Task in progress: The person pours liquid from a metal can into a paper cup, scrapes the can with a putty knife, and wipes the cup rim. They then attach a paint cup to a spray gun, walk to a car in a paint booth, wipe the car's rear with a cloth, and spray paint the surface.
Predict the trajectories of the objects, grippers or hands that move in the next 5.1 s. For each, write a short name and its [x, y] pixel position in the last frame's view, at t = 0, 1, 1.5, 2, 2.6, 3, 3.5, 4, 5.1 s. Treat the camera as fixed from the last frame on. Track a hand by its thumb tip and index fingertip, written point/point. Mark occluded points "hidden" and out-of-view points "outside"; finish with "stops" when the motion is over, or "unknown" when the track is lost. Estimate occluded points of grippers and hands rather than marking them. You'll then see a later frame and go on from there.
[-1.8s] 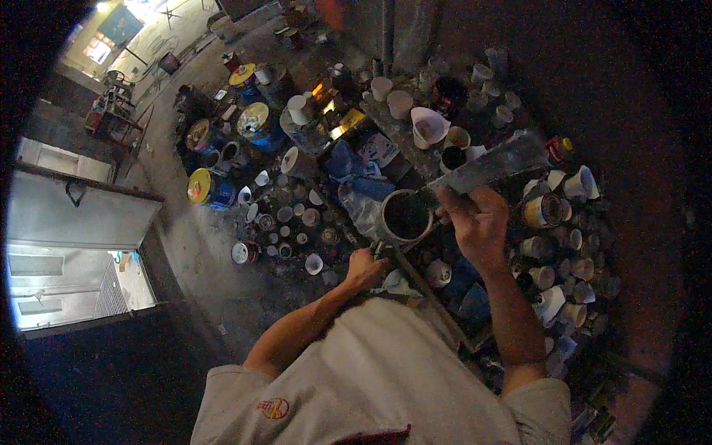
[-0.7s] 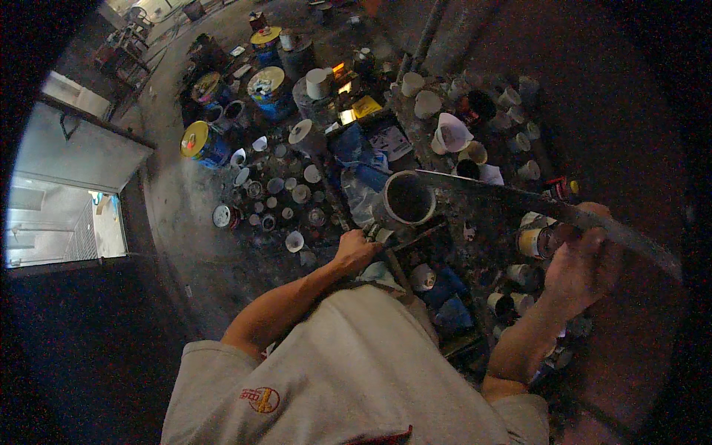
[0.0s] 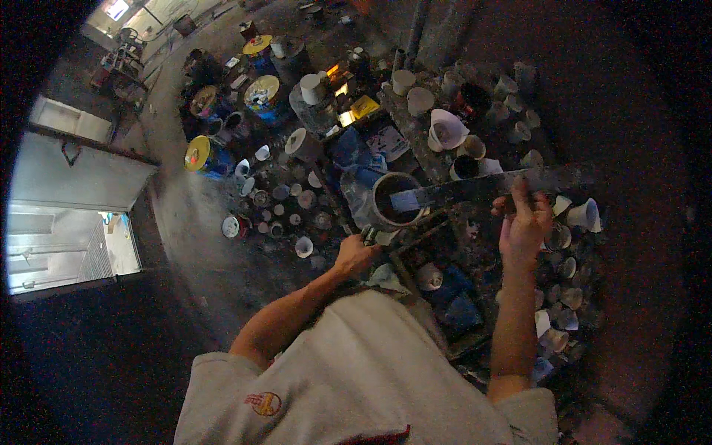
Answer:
long flat metal stirring blade: [492, 187] [480, 114] hidden hidden hidden hidden hidden hidden hidden
spray gun with gray paint cup: [393, 207] [320, 214] [333, 205] [351, 201] [400, 218] [412, 233] [422, 241] [416, 250] [411, 254]
round gray paint cup lid: hidden hidden [553, 249] [553, 256] [546, 224] [432, 227] [412, 242] [395, 257] [376, 263]
left hand: [378, 247]/[367, 250] [345, 249]/[342, 243] [353, 243]/[353, 229] [363, 247]/[363, 243] [380, 257]/[375, 259] [387, 269]/[370, 275] [390, 276]/[376, 279] [383, 283]/[371, 282] [374, 286]/[368, 287]
right hand: [518, 183]/[518, 182] [466, 103]/[466, 111] [560, 274]/[565, 281] [536, 257]/[563, 257] [541, 219]/[565, 214] [426, 256]/[462, 228] [426, 281]/[414, 200] [428, 294]/[385, 234] [383, 282]/[376, 231]

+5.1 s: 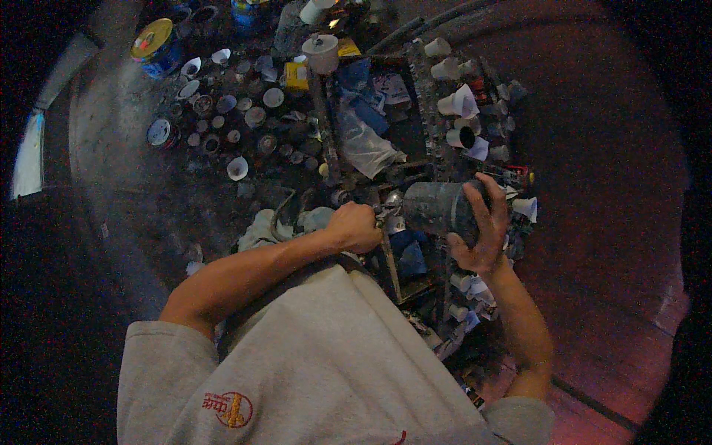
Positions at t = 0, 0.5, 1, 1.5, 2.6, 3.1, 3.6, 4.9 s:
spray gun with gray paint cup: [421, 207] [422, 213] [421, 212] [442, 207] [468, 215] [477, 208] [477, 196] [493, 149]
round gray paint cup lid: [471, 212] [474, 217] [470, 214] [495, 207] [516, 212] [526, 196] [525, 188] [541, 134]
left hand: [376, 232]/[359, 231] [373, 233]/[358, 231] [372, 235]/[355, 234] [395, 249]/[367, 233] [440, 250]/[480, 175] [447, 249]/[482, 172] [449, 238]/[485, 163] [473, 195]/[485, 121]
right hand: [447, 231]/[465, 182] [445, 243]/[464, 192] [445, 236]/[465, 183] [468, 234]/[487, 165] [493, 262]/[515, 182] [499, 258]/[522, 163] [498, 246]/[518, 168] [521, 171]/[537, 104]

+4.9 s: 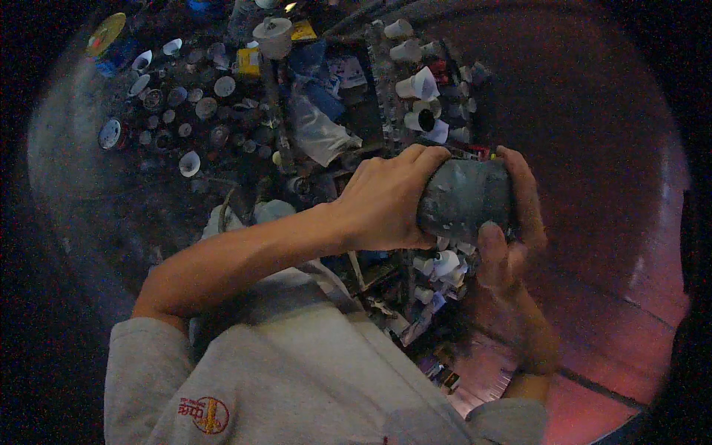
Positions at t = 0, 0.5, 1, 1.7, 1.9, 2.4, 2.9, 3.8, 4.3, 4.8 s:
spray gun with gray paint cup: [451, 198] [462, 175] [449, 173] [374, 32] outside hidden hidden [71, 350] [71, 352] [39, 353]
round gray paint cup lid: [504, 199] [511, 171] [496, 171] [445, 8] hidden hidden hidden [94, 391] [94, 392] hidden
gray air hose: hidden hidden hidden hidden [285, 178] [205, 187] [115, 264] [35, 215] [24, 215] hidden
left hand: [427, 235]/[445, 160] [443, 210]/[454, 134] [438, 217]/[446, 142] [368, 80]/outside [293, 197]/[248, 145] [187, 238]/[180, 239] [130, 280]/[126, 282] [37, 297]/[45, 299] [33, 303]/[41, 301] [22, 272]/[33, 269]
right hand: [476, 236]/[505, 153] [495, 189]/[509, 129] [478, 183]/[497, 123] [300, 131]/[312, 105] [291, 80]/[296, 53] unknown

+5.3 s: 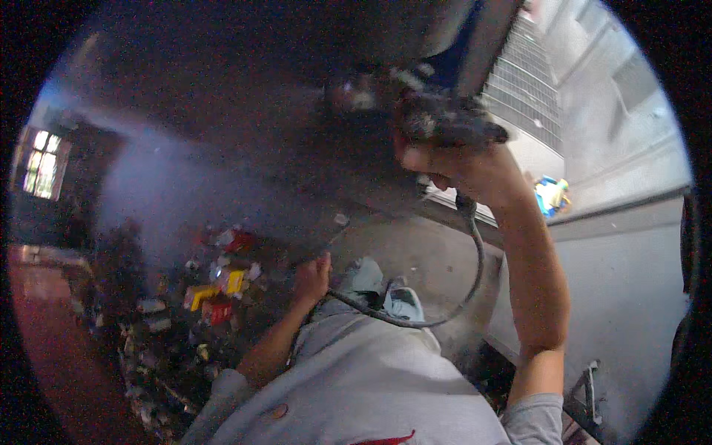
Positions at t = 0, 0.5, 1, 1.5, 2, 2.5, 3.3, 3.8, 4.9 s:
spray gun with gray paint cup: [428, 100] [647, 94] hidden hidden hidden hidden outside outside outside
round gray paint cup lid: [357, 36] hidden hidden hidden hidden hidden outside outside outside
gray air hose: [412, 324] [543, 242] [596, 132] [558, 17] hidden [498, 31] [495, 100] [495, 90] [472, 77]
gray metal door: [612, 306] [612, 306] [612, 306] [612, 306] [612, 306] [612, 306] [616, 384] [599, 368] [578, 313]
left hand: [328, 256]/[327, 269] [408, 239]/[395, 241] [515, 159]/[495, 160] outside unknown
right hand: [409, 159]/[415, 142] [626, 106]/[621, 107] [624, 61]/[623, 65] [598, 19]/[597, 22] unknown

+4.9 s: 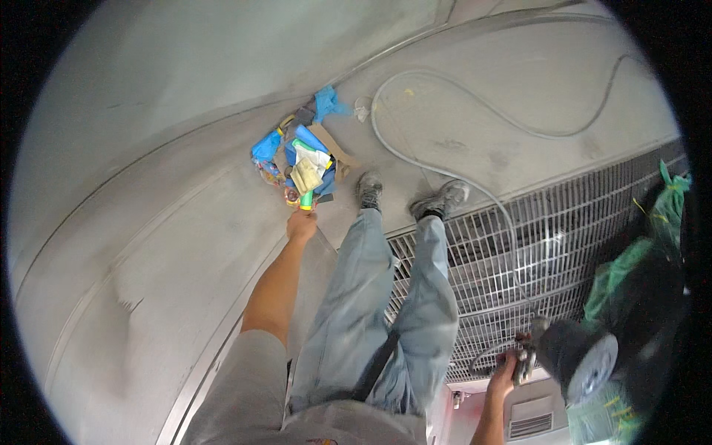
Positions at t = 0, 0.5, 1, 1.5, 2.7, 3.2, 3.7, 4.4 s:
spray gun with gray paint cup: [558, 352] [514, 325] [548, 384] [586, 409] [579, 433] outside hidden hidden
round gray paint cup lid: [593, 368] [549, 337] [568, 381] [598, 410] [572, 436] outside hidden hidden
gray air hose: [489, 196] [451, 183] [558, 301] [534, 431] [567, 426] [629, 390] hidden hidden
pale yellow cloth: [306, 176] [299, 183] [446, 233] [570, 440] hidden hidden hidden hidden
left hand: [314, 209]/[310, 212] [284, 191]/[286, 196] [449, 259]/[457, 227] [572, 438]/[576, 433] [604, 423]/[606, 420] unknown
right hand: [506, 352]/[512, 349] [473, 331]/[477, 328] [505, 398]/[514, 391] [572, 410]/[570, 409] [591, 415]/[584, 412] [599, 429]/[599, 420] unknown

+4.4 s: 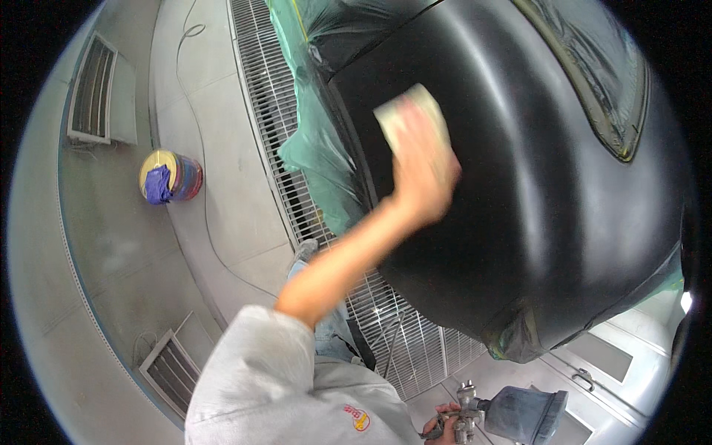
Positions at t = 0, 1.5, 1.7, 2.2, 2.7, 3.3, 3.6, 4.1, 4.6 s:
spray gun with gray paint cup: [501, 413] [454, 407] [451, 403] [466, 390] [432, 405] [416, 425] [407, 432] [310, 423] [312, 390]
round gray paint cup lid: [552, 418] [481, 443] [475, 435] [492, 414] [446, 439] outside outside outside [311, 425]
gray air hose: [392, 339] [406, 377] [408, 364] [404, 377] [400, 388] [427, 383] [417, 383] [382, 378] [365, 372]
pale yellow cloth: [412, 122] [555, 303] [623, 178] hidden [570, 262] [520, 201] [429, 203] [399, 250] [477, 327]
left hand: [453, 172]/[419, 129] [527, 321]/[562, 308] [593, 207]/[630, 188] unknown
right hand: [444, 416]/[442, 408] [428, 393]/[422, 383] [429, 380]/[422, 372] [431, 371]/[427, 365] [410, 394]/[404, 388] [400, 417]/[401, 407] [390, 421]/[391, 410] [312, 399]/[312, 388] [307, 375]/[308, 369]

